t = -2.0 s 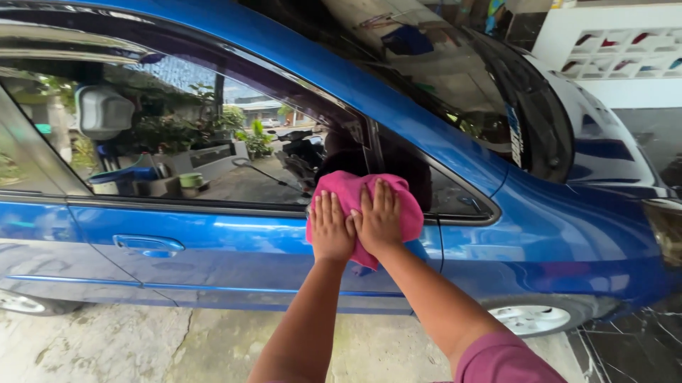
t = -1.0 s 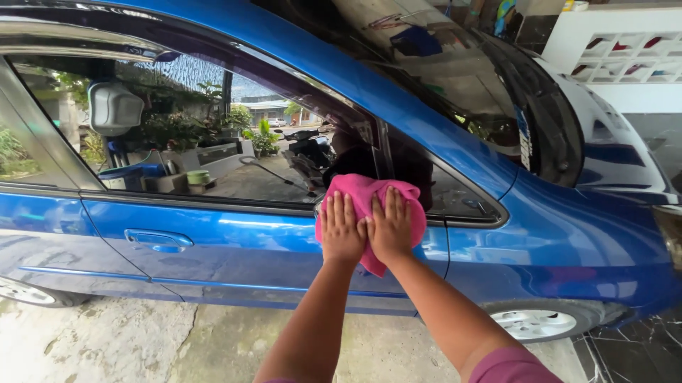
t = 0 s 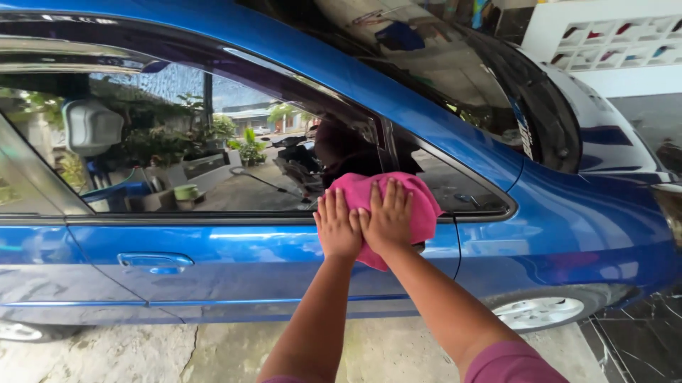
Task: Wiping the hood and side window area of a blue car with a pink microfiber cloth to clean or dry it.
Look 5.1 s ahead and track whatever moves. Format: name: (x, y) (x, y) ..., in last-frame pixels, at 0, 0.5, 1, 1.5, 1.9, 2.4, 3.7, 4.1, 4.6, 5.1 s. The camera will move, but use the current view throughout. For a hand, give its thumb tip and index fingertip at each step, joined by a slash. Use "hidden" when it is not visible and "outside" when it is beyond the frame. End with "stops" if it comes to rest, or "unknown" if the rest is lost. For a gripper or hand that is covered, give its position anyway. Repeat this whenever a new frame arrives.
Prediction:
pink microfiber cloth: (382, 213) (375, 224) (378, 220) (376, 222) (378, 234) (374, 216) (378, 208) (375, 219) (382, 211) (376, 221)
left hand: (355, 212)/(339, 189) (353, 229)/(334, 207) (360, 214)/(338, 193) (359, 217)/(338, 197) (368, 235)/(356, 209) (363, 204)/(352, 189) (367, 198)/(356, 181) (368, 222)/(355, 199) (356, 210)/(343, 188) (371, 228)/(355, 203)
right hand: (360, 209)/(373, 181) (354, 228)/(362, 199) (362, 207)/(378, 184) (360, 214)/(373, 189) (368, 231)/(382, 204) (365, 201)/(377, 179) (370, 197)/(381, 176) (370, 220)/(379, 196) (356, 200)/(366, 179) (370, 217)/(380, 194)

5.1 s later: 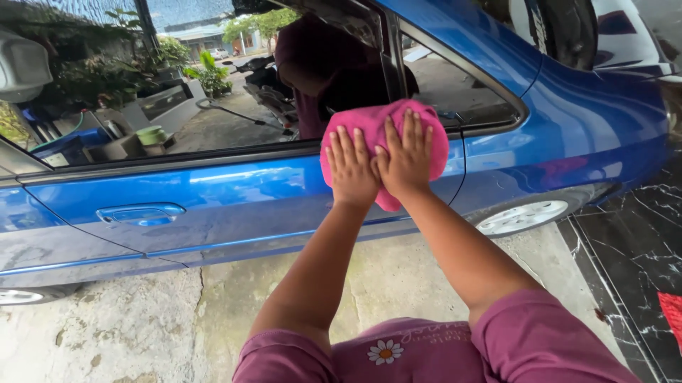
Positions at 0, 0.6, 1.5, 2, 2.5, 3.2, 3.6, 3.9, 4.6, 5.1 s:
pink microfiber cloth: (384, 148) (383, 141) (384, 150) (383, 140) (382, 148) (380, 137) (378, 142) (384, 156) (379, 135) (380, 144)
left hand: (379, 157)/(358, 129) (375, 132)/(361, 105) (383, 149)/(366, 120) (372, 130)/(355, 105) (370, 148)/(354, 120) (366, 121)/(350, 100) (369, 137)/(350, 110) (373, 163)/(359, 134) (364, 120)/(349, 94) (369, 142)/(351, 115)
right hand: (376, 145)/(387, 115) (378, 123)/(388, 98) (383, 144)/(403, 110) (376, 121)/(385, 96) (373, 143)/(387, 111) (370, 117)/(384, 92) (372, 132)/(387, 102) (375, 162)/(392, 129) (366, 120)/(382, 90) (372, 143)/(386, 108)

